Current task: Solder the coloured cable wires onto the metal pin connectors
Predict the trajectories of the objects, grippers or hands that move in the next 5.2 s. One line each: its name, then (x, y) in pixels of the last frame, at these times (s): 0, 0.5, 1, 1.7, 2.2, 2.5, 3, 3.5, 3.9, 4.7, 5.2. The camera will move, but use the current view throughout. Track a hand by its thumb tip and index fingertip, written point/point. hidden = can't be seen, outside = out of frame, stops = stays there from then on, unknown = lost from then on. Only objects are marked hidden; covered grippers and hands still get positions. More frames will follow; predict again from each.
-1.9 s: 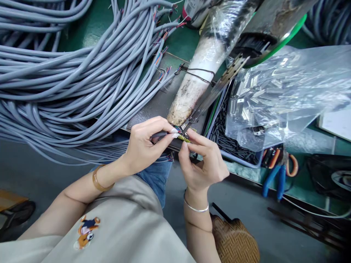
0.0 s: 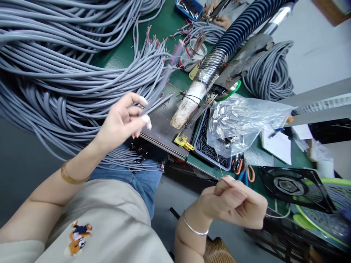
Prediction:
grey cable with coloured wires: (154, 98) (174, 155) (168, 151) (168, 151) (168, 152) (170, 153) (168, 153) stops
thin silver solder wire: (219, 164) (200, 140) (194, 142) (192, 140) (195, 141) (193, 141) (192, 138) stops
left hand: (151, 121)/(151, 109) (183, 159)/(176, 161) (175, 153)/(168, 152) (175, 156)/(174, 154) (174, 155)/(176, 155) (175, 155)/(173, 155) (177, 155)/(169, 153) (176, 155)/(168, 152) (177, 159)/(168, 155) (174, 154)/(170, 154) (175, 156)/(170, 154)
right hand: (237, 190)/(226, 177) (196, 156)/(190, 158) (177, 155)/(173, 155) (179, 154)/(177, 155) (181, 156)/(177, 155) (180, 155)/(178, 156) (180, 152)/(177, 154) (178, 153)/(176, 154) (178, 152)/(176, 152) (177, 152)/(177, 153) (176, 152)/(178, 155)

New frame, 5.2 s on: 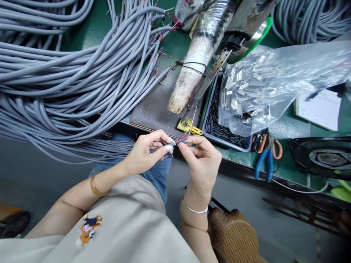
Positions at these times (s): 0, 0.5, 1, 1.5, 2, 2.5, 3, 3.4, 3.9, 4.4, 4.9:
grey cable with coloured wires: (166, 146) (168, 147) (168, 147) (171, 151) (171, 149) (170, 147) (166, 145) (166, 150) (164, 145) stops
thin silver solder wire: (192, 122) (192, 123) (193, 122) (192, 123) (196, 126) (194, 126) (199, 131) (195, 128) stops
left hand: (176, 148)/(171, 146) (179, 151)/(172, 148) (176, 150)/(175, 148) (178, 152)/(175, 152) (179, 152)/(175, 147) (180, 151)/(180, 149) (177, 146)/(171, 146) (186, 156)/(171, 152) (178, 146)/(167, 147) stops
right hand: (177, 143)/(180, 145) (180, 144)/(181, 146) (183, 143)/(183, 145) (182, 145)/(183, 146) (181, 148)/(181, 149) (183, 145)/(182, 148) (198, 144)/(194, 147) (175, 149)/(172, 155) (177, 150)/(174, 148) (196, 145)/(189, 145) (184, 148)/(181, 145)

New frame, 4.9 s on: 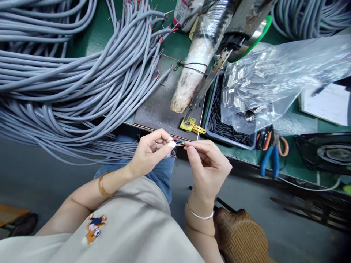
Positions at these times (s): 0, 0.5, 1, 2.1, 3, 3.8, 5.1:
grey cable with coloured wires: (166, 145) (164, 140) (169, 148) (141, 153) (164, 132) (155, 131) (129, 160)
thin silver solder wire: (200, 126) (200, 128) (200, 127) (204, 130) (251, 155) hidden hidden
left hand: (181, 143)/(169, 146) (176, 137)/(166, 143) (182, 149)/(174, 152) (141, 151)/(139, 153) (176, 134)/(170, 133) (165, 133)/(154, 131) (122, 162)/(128, 159)
right hand: (187, 147)/(184, 144) (182, 150)/(179, 145) (183, 149)/(184, 139) (192, 147)/(191, 143) (220, 176)/(218, 182) (247, 109)/(241, 113) unknown

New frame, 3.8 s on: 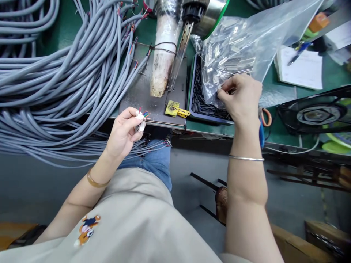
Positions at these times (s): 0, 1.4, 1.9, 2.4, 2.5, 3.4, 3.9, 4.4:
grey cable with coloured wires: (138, 119) (120, 153) (143, 130) (154, 124) (155, 125) (156, 125) (157, 134) (127, 149)
metal pin connector: hidden hidden hidden (232, 109) (206, 116) (180, 120) (178, 118) (178, 121)
thin silver solder wire: hidden hidden hidden hidden (197, 83) (186, 93) stops
left hand: (147, 119)/(138, 120) (111, 154)/(121, 152) (152, 127)/(144, 131) (163, 125)/(155, 127) (164, 124)/(155, 127) (168, 125)/(159, 128) (159, 133)/(159, 139) (123, 148)/(126, 154)

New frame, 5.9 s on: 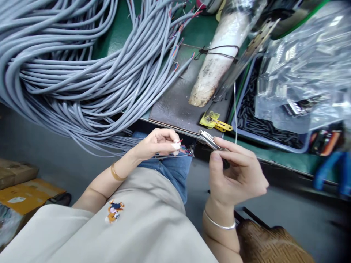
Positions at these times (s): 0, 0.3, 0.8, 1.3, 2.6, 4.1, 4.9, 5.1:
grey cable with coloured wires: (173, 145) (188, 130) (192, 125) (191, 121) stops
metal pin connector: (210, 141) (210, 132) (206, 125) (208, 122) (207, 122) (209, 117) (205, 121) (206, 120)
thin silver solder wire: (236, 113) (234, 106) (234, 105) (234, 104) (232, 103) stops
left hand: (181, 147)/(174, 147) (201, 133)/(191, 136) (205, 127)/(196, 130) (206, 124)/(195, 127) (206, 125)/(195, 127) (203, 122)/(196, 123) (200, 126)/(195, 127) (199, 124)/(195, 126)
right hand: (210, 151)/(214, 152) (213, 143)/(215, 145) (210, 138)/(211, 141) (211, 135)/(212, 137) (210, 135)/(214, 137) (207, 129)/(209, 130) (206, 133)/(210, 135) (206, 132)/(210, 133)

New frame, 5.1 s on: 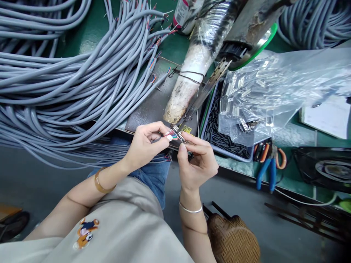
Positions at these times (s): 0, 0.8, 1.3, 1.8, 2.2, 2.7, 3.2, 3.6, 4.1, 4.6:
grey cable with coloured wires: (163, 137) (162, 136) (162, 136) (162, 137) (162, 144) (163, 138) (163, 136) stops
metal pin connector: (179, 135) (181, 133) (180, 133) (178, 137) (179, 144) (176, 136) (178, 133) stops
thin silver solder wire: (198, 121) hidden hidden hidden (199, 129) (196, 125) (197, 122) (197, 122) (197, 123) hidden
left hand: (172, 140)/(169, 142) (173, 138)/(169, 140) (172, 137)/(168, 139) (173, 141)/(166, 142) (172, 146)/(165, 149) (174, 142)/(166, 142) (173, 138)/(168, 139) stops
right hand: (179, 146)/(181, 148) (179, 143)/(182, 145) (178, 139)/(180, 141) (193, 150)/(193, 149) (184, 154)/(187, 155) (178, 149)/(180, 152) (180, 145)/(182, 149) (180, 142)/(182, 146) (178, 144)/(179, 150) (179, 141)/(181, 144)

